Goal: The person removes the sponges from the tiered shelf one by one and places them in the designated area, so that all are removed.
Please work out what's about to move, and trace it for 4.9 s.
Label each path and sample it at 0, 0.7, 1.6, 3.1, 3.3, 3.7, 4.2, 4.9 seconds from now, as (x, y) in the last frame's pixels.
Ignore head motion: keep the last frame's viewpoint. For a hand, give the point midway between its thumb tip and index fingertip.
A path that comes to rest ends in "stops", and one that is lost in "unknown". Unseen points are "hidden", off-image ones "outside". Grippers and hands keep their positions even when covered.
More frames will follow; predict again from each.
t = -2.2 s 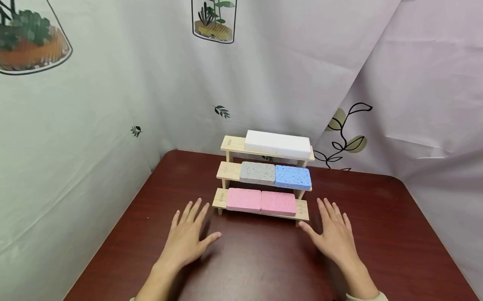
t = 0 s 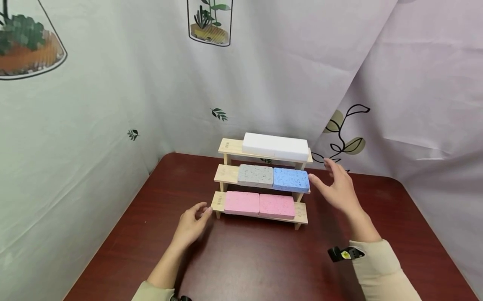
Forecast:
white rectangular sponge: (291, 149) (291, 149) (291, 149) (297, 146) (299, 148) (305, 150) (313, 153) (325, 158)
right hand: (317, 168) (310, 157) (305, 149) (302, 145) (305, 146) (311, 148) (319, 151) (331, 157)

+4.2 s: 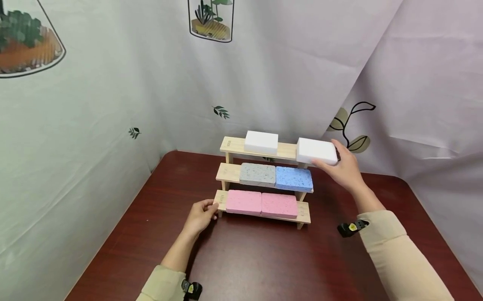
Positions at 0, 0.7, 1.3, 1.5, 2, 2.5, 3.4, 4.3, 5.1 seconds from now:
white rectangular sponge: (316, 151) (329, 157) (334, 159) (337, 160) (341, 164) (340, 173) (336, 187) (335, 193) (332, 192)
right hand: (323, 150) (335, 155) (341, 158) (342, 159) (346, 165) (344, 175) (338, 186) (335, 194) (340, 178)

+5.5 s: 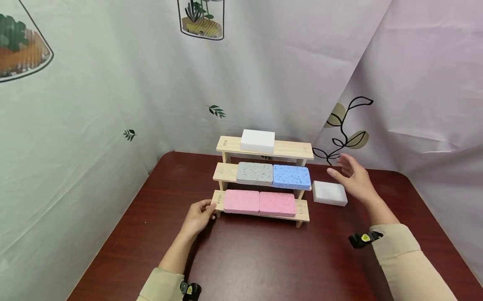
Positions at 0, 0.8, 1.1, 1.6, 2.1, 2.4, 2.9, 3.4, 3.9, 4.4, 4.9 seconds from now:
right hand: (335, 163) (320, 148) (314, 145) (304, 141) (295, 138) (290, 138) (283, 138) (277, 138) (272, 139) (269, 138) (266, 139)

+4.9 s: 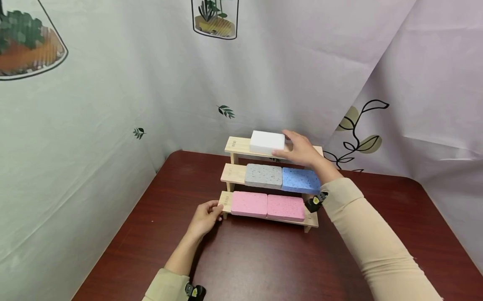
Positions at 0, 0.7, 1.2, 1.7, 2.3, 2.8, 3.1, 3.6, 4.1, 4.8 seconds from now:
white rectangular sponge: (267, 142) (271, 139) (279, 140) (285, 142) (296, 145) (307, 146) (312, 148) (318, 150) (324, 151) (334, 153)
right hand: (276, 141) (280, 139) (289, 140) (295, 143) (306, 146) (316, 146) (321, 148) (329, 149) (335, 150) (344, 152)

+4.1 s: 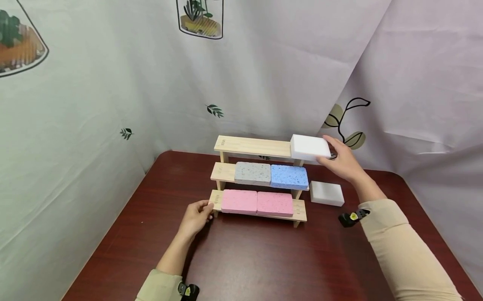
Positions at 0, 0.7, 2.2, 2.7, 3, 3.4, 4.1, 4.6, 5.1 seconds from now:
white rectangular sponge: (310, 148) (320, 150) (342, 159) (344, 165) (346, 171) (349, 175) (360, 183) (365, 188) (369, 192)
right hand: (320, 147) (330, 148) (350, 159) (352, 166) (354, 172) (356, 178) (364, 186) (370, 191) (375, 194)

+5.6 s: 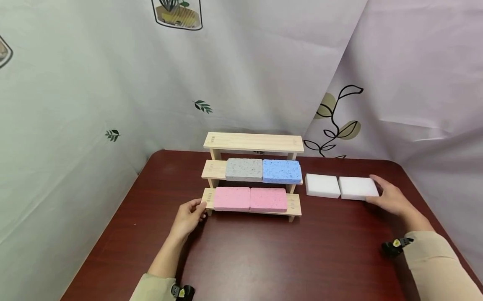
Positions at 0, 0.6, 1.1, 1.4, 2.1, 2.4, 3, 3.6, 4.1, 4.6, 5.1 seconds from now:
right hand: (370, 188) (369, 187) (367, 179) (364, 175) (349, 174) (342, 173) (333, 169) (320, 168) (311, 168) (302, 171) (295, 172)

